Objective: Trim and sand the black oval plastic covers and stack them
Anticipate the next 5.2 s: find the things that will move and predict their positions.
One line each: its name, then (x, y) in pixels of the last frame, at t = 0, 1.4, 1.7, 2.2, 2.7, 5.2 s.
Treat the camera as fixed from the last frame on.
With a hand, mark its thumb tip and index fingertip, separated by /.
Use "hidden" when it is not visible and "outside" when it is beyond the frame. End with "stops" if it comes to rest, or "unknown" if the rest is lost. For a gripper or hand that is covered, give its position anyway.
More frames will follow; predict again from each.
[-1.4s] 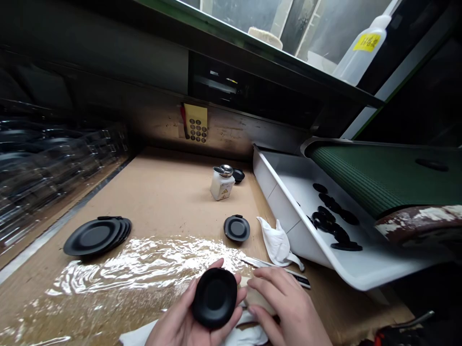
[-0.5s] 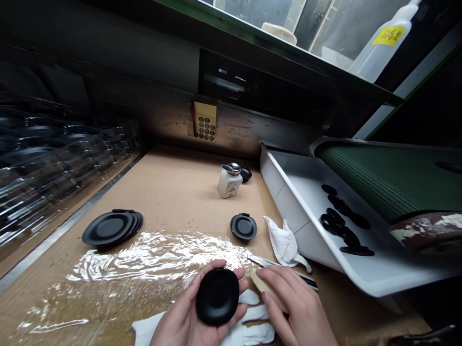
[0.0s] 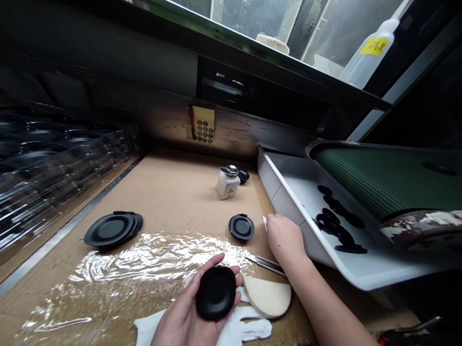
black oval plastic cover: (216, 292) (214, 303) (218, 297) (216, 299) (216, 297) (227, 296)
beige half-round sponge pad: (268, 296) (268, 296) (268, 296) (268, 296) (269, 286) (269, 273)
crumpled white wiping cloth: (266, 223) (272, 274) (247, 235) (260, 228) (271, 231) (271, 231)
left hand: (214, 273)/(220, 256) (205, 273)/(224, 269) (202, 269)/(227, 260) (206, 271)/(225, 262) (202, 271)/(224, 259) unknown
right hand: (272, 222)/(269, 227) (209, 270)/(209, 276) (246, 226)/(247, 234) (267, 229)/(260, 228) (269, 296)/(260, 274) (245, 321)/(264, 252)

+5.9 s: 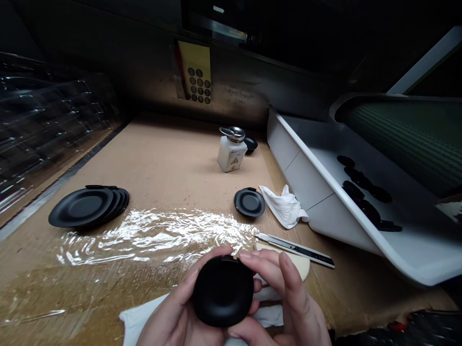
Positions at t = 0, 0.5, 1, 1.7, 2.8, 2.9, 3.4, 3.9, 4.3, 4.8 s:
beige half-round sponge pad: (287, 261) (287, 261) (273, 266) (241, 324) (250, 275) (254, 284) (258, 287) (248, 278) (241, 271) (254, 294)
right hand: (238, 317)/(284, 256) (237, 319)/(266, 259) (274, 274)/(260, 249) (246, 311)/(231, 306) (251, 282)/(239, 271) (254, 279)/(240, 267) (258, 281)/(243, 270) unknown

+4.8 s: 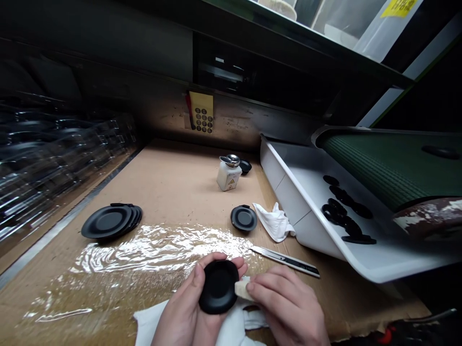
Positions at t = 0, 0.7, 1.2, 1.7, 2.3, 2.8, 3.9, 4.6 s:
beige half-round sponge pad: (245, 289) (214, 313) (201, 310) (219, 275) (217, 281) (217, 308) (219, 303) (236, 284)
left hand: (204, 260)/(223, 257) (202, 263)/(223, 258) (197, 261)/(225, 259) (198, 259)/(224, 251) (194, 256)/(223, 252) (191, 258)/(227, 255) (204, 262)/(231, 262) (205, 259)/(229, 258)
right hand: (255, 306)/(243, 299) (228, 313)/(217, 315) (217, 307)/(203, 308) (232, 294)/(221, 277) (232, 292)/(224, 278) (225, 314)/(217, 308) (233, 308)/(224, 302) (249, 297)/(237, 284)

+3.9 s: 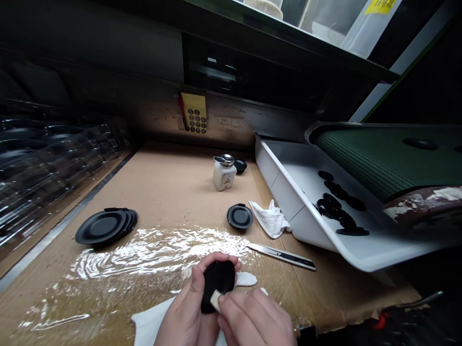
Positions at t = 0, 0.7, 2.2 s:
beige half-round sponge pad: (217, 301) (232, 281) (233, 270)
right hand: (230, 305)/(222, 300) (245, 293)/(233, 281) (252, 283)/(235, 272)

